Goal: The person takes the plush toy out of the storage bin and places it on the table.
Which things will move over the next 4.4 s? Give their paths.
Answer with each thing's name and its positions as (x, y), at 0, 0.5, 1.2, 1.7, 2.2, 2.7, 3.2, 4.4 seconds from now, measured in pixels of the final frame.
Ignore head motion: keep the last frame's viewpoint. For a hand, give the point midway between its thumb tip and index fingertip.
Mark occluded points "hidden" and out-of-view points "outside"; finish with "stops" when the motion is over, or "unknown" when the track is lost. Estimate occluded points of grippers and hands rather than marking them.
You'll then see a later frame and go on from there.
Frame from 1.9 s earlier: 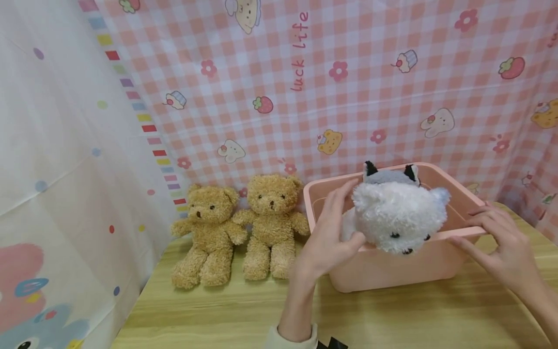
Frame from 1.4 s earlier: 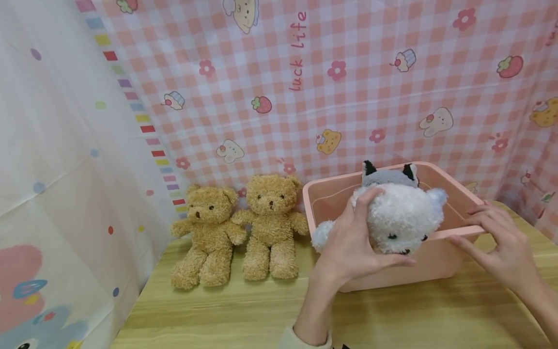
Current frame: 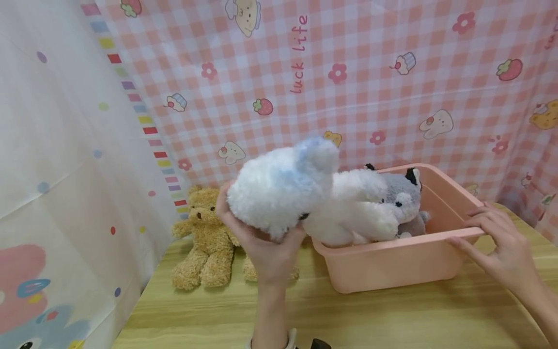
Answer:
white teddy bear: (310, 197) (266, 191) (247, 199) (210, 233) (205, 253) (178, 273) (175, 290) (180, 312)
left hand: (270, 195) (214, 195) (188, 198) (172, 209) (178, 215) (169, 226) (180, 235) (188, 267)

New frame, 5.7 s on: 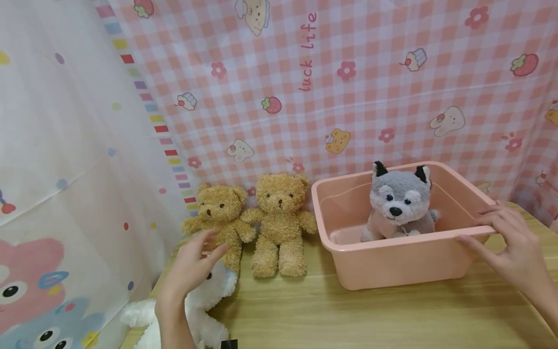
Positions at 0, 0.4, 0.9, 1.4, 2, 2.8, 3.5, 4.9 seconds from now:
grey husky plush: (401, 204) (401, 204) (401, 204) (401, 204) (401, 204) (401, 204) (401, 204) (412, 209)
left hand: (227, 233) (238, 229) (259, 226) (285, 221) (320, 214) (358, 213) (371, 205) (400, 195)

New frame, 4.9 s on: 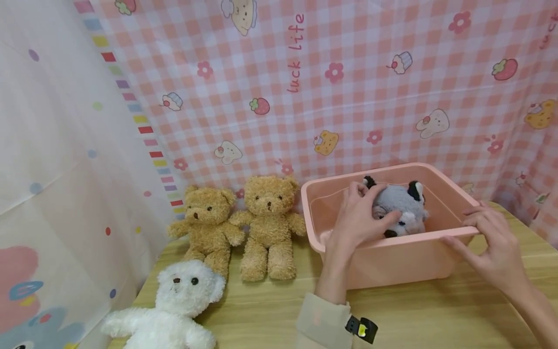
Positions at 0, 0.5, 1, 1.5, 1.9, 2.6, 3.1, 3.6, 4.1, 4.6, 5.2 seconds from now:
grey husky plush: (399, 210) (395, 213) (392, 211) (400, 200) (398, 199) (379, 193) (338, 186) (292, 197) (259, 205) (247, 239) (248, 273)
left hand: (387, 196) (386, 208) (386, 207) (382, 193) (376, 198) (337, 199) (296, 197) (260, 202) (233, 205) (232, 218) (239, 240)

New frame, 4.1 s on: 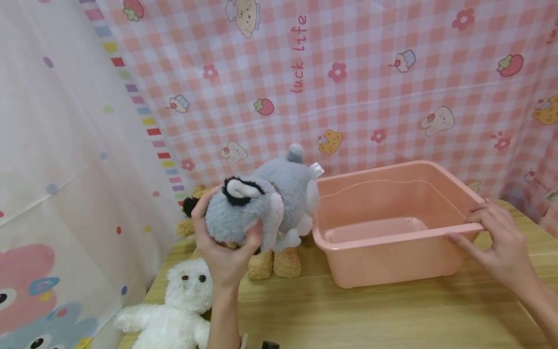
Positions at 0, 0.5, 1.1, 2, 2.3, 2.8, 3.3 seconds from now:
grey husky plush: (264, 204) (252, 237) (254, 270) (256, 300) (255, 302) (258, 308) hidden
left hand: (239, 204) (237, 216) (245, 238) (249, 263) (247, 265) (245, 270) unknown

